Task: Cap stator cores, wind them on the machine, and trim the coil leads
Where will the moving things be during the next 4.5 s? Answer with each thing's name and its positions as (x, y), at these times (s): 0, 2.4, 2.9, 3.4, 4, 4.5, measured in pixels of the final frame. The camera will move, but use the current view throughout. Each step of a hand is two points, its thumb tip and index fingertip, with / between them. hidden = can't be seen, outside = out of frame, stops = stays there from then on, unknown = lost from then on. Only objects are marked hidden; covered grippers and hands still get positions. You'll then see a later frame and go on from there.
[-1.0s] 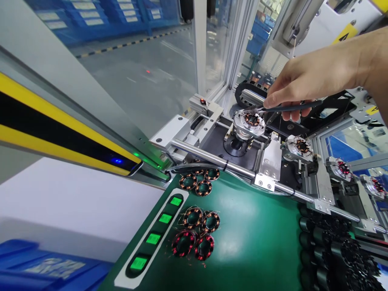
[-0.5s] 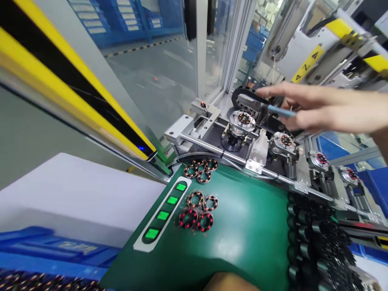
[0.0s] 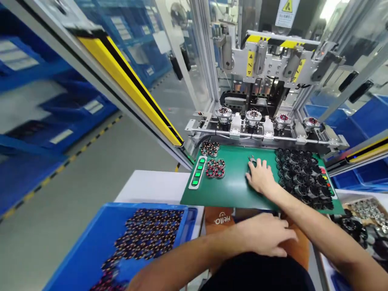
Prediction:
red-wound stator: (284, 118) (283, 117) (284, 112) (236, 174) (230, 175) (230, 175)
red-wound stator: (312, 121) hidden (309, 118) (263, 183) (241, 171) (241, 171)
left hand: (290, 254)/(296, 241) (285, 121)/(278, 119) (286, 116)/(277, 116) (238, 181)/(235, 181) (257, 194)/(257, 193) (302, 193)/(297, 188)

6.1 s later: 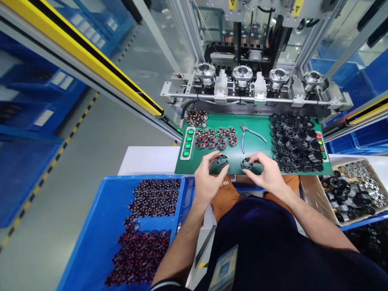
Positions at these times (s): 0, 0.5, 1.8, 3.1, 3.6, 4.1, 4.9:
black-capped stator core: (222, 161) (222, 161) (206, 69) stops
black-capped stator core: (247, 164) (241, 157) (240, 67) (243, 71) stops
black-capped stator core: hidden hidden hidden hidden (238, 158) (222, 163) (221, 161)
black-capped stator core: hidden hidden hidden hidden (360, 175) (246, 165) (246, 161)
left hand: (227, 164)/(220, 153) (225, 162)/(223, 154) (213, 92)/(206, 65) (291, 149)/(287, 146) (241, 163)/(231, 147) (226, 166)/(222, 157) (226, 164)/(220, 155)
right hand: (242, 169)/(245, 162) (236, 160)/(237, 152) (231, 78)/(240, 68) (294, 148)/(297, 143) (308, 176)/(321, 149) (240, 169)/(240, 162) (242, 167)/(242, 157)

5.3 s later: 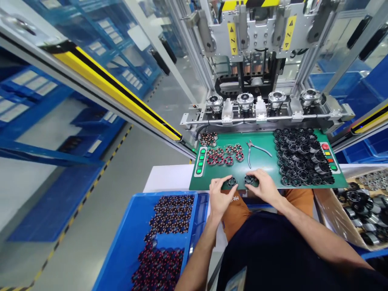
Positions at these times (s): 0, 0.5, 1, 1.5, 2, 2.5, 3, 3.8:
black-capped stator core: (231, 183) (276, 86) (274, 93) (279, 98) (279, 97) stops
black-capped stator core: (250, 180) (322, 76) (313, 88) (311, 93) stops
left hand: (235, 184)/(232, 178) (276, 97)/(277, 86) (269, 102)/(272, 92) (277, 109)/(277, 96) (281, 108)/(279, 96) (225, 96)/(219, 83) (218, 106)/(217, 97) (243, 161)/(240, 158)
right hand: (246, 186)/(246, 178) (307, 88)/(306, 79) (298, 96)/(305, 90) (300, 101)/(300, 90) (302, 107)/(305, 96) (267, 100)/(268, 89) (243, 110)/(244, 98) (328, 108)/(325, 93)

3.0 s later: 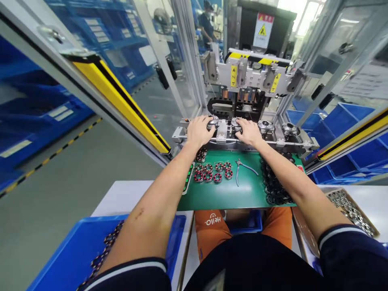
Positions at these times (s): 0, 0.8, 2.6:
red-wound stator: (229, 174) (229, 174) (279, 234)
left hand: (212, 126)/(212, 118) (230, 179)/(228, 176) unknown
right hand: (234, 132)/(236, 123) (299, 139)/(297, 128) (275, 244)/(269, 228)

